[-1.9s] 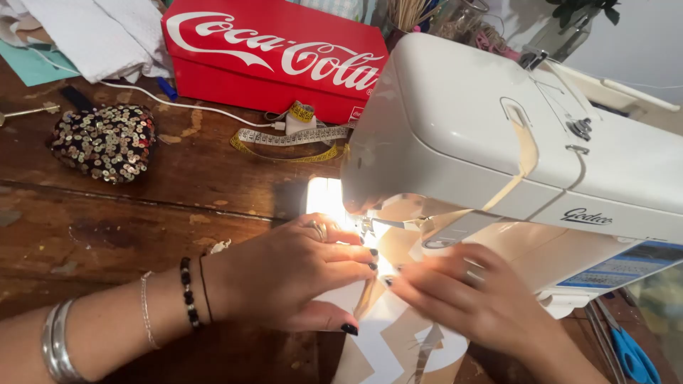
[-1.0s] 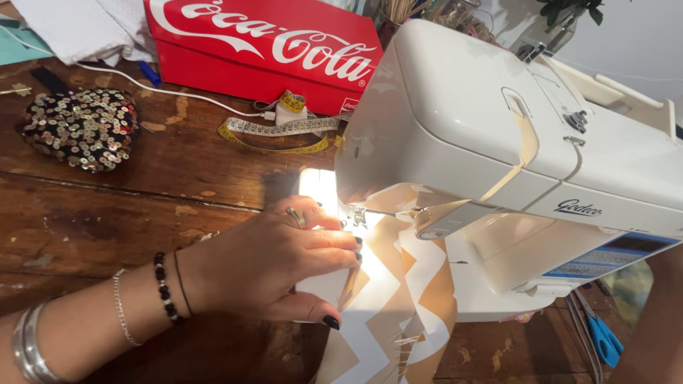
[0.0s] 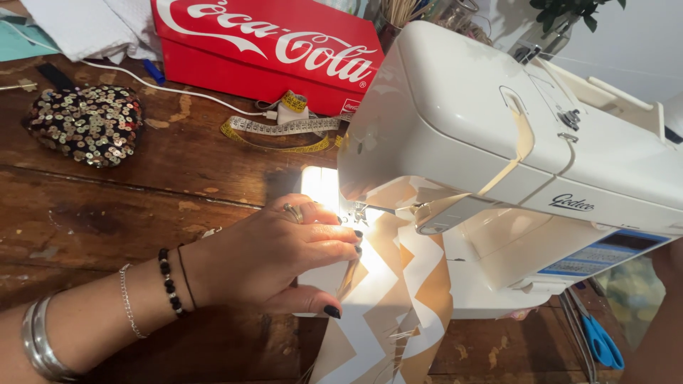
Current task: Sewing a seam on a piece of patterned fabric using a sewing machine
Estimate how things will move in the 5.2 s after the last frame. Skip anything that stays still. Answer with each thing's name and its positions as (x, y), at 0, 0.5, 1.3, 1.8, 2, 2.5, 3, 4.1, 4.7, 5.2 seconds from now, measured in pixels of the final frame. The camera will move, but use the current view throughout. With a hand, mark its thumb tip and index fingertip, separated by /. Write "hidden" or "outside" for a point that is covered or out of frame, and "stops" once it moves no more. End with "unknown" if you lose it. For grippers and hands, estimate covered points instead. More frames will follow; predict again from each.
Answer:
tan and white chevron fabric: (393, 283) (394, 286) (392, 295) (396, 293) (397, 292) (397, 290) (396, 285) (391, 288) (397, 325) (426, 327)
left hand: (338, 309)/(352, 263) (340, 311)/(351, 261) (350, 333)/(357, 254) (353, 334)/(356, 250) (355, 339)/(354, 247) (365, 344)/(341, 254) (362, 343)/(341, 260) (364, 329)/(355, 243) (361, 346)/(307, 367) (396, 337)/(363, 367)
right hand: (655, 319)/(624, 303) outside/(661, 314) (427, 226)/(409, 210) (423, 215)/(423, 218) (420, 216)/(424, 220) (423, 218)/(427, 220) (427, 213)/(431, 215) (415, 190)/(418, 197) (425, 370)/(413, 318) (543, 332)/(511, 310)

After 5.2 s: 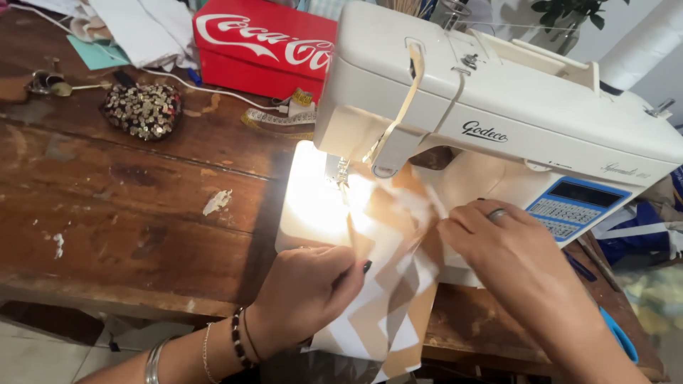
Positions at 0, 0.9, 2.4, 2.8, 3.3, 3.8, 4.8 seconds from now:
tan and white chevron fabric: (386, 261) (380, 256) (365, 263) (365, 258) (365, 257) (356, 242) (363, 213)
left hand: (357, 266)/(326, 284) (348, 273)/(314, 296) (322, 218)/(312, 233) (301, 235)/(320, 244) (306, 221)/(325, 242) (317, 207)/(331, 213) (298, 198)/(319, 210)
right hand: (503, 279)/(463, 249) (363, 196)/(337, 196) (392, 200)/(353, 206) (386, 193)/(360, 209) (379, 214)/(386, 227) (373, 218)/(345, 224) (659, 275)/(656, 266)

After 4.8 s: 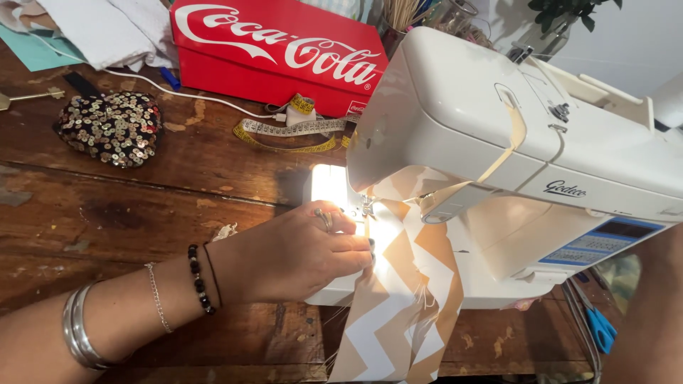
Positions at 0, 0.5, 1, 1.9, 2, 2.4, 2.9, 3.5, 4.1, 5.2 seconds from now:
tan and white chevron fabric: (408, 272) (402, 277) (403, 279) (404, 275) (405, 276) (405, 277) (406, 274) (405, 274) (407, 277) (418, 311)
left hand: (330, 255)/(355, 267) (361, 304)/(358, 271) (361, 319)/(363, 262) (356, 320)/(368, 243) (355, 320)/(368, 243) (358, 321)/(366, 241) (358, 321)/(370, 233) (361, 317)/(365, 228) (371, 314)/(373, 244) (376, 324)/(351, 348)
right hand: (648, 283)/(641, 271) (442, 249)/(437, 237) (452, 225)/(454, 233) (442, 214)/(425, 203) (433, 211)/(423, 190) (428, 222)/(431, 218) (428, 205)/(428, 202) (423, 193)/(426, 193) (423, 187)/(432, 190) (391, 243)/(413, 248)

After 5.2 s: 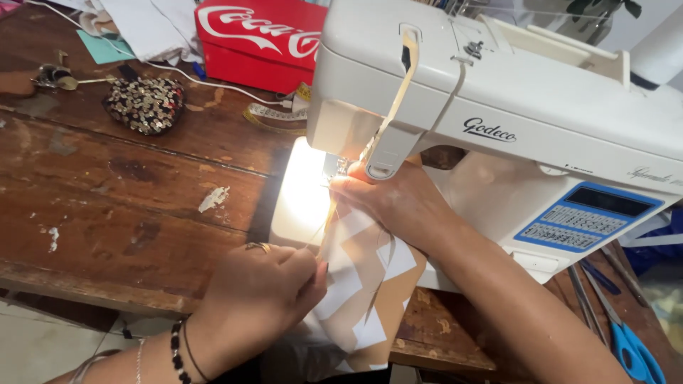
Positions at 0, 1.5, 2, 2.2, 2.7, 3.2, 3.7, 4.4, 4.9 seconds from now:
tan and white chevron fabric: (365, 261) (348, 259) (349, 261) (349, 262) (349, 263) (345, 259) (349, 261) (348, 261) (343, 256)
left hand: (321, 266)/(293, 284) (318, 201)/(278, 219) (317, 211)/(309, 215) (307, 210)/(302, 215) (314, 205)/(294, 218) (315, 215)/(304, 222) (328, 208)/(299, 232) (309, 221)/(297, 231) (310, 221)/(297, 229)
right hand: (349, 197)/(366, 200) (333, 197)/(338, 194) (333, 197)/(336, 191) (334, 196)/(337, 194) (354, 189)/(336, 199) (335, 200)/(335, 194) (340, 202)/(329, 203) (390, 183)/(345, 197) (365, 188)/(330, 199)

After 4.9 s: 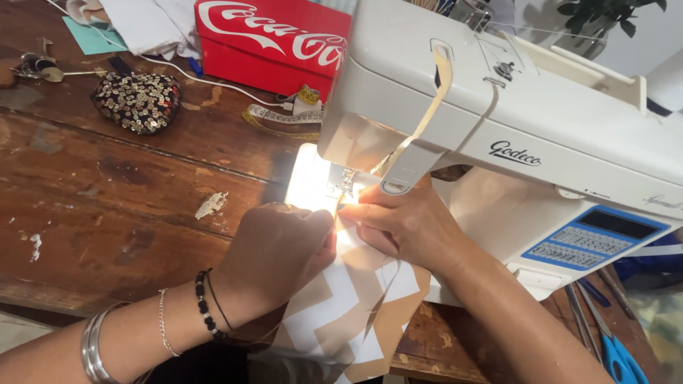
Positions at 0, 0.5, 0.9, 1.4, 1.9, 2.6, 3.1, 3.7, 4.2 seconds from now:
tan and white chevron fabric: (356, 275) (355, 269) (355, 269) (354, 258) (353, 262) (354, 272) (356, 272) (359, 268) (365, 262)
left hand: (320, 236)/(308, 245) (320, 226)/(299, 245) (297, 248)/(308, 259) (316, 223)/(296, 238) (323, 215)/(296, 236) (319, 220)/(307, 229) (313, 219)/(304, 238) (298, 225)/(310, 252) (325, 244)/(340, 247)
right hand: (381, 206)/(346, 217) (372, 203)/(346, 219) (381, 210)/(340, 219) (336, 197)/(387, 207) (347, 193)/(369, 209) (346, 201)/(347, 197) (373, 202)/(392, 216) (385, 212)/(346, 210) (388, 215)/(347, 224)

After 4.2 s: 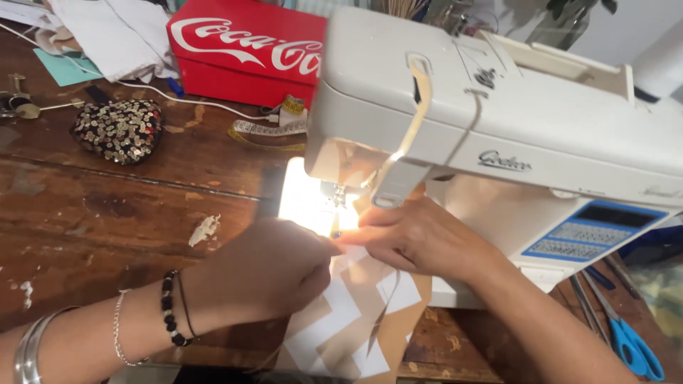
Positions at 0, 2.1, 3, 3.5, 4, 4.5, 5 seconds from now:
tan and white chevron fabric: (361, 279) (357, 256) (360, 262) (369, 265) (363, 270) (368, 297) (368, 296)
left hand: (319, 265)/(334, 264) (307, 243)/(307, 237) (321, 256)/(312, 231) (324, 252)/(327, 224) (329, 260)/(297, 252) (326, 270)/(317, 288) (343, 252)/(316, 256)
right hand: (380, 228)/(339, 242) outside (375, 194)/(370, 196) (377, 200)/(385, 200) (377, 223)/(360, 209) (367, 221)/(343, 242) (369, 218)/(354, 239)

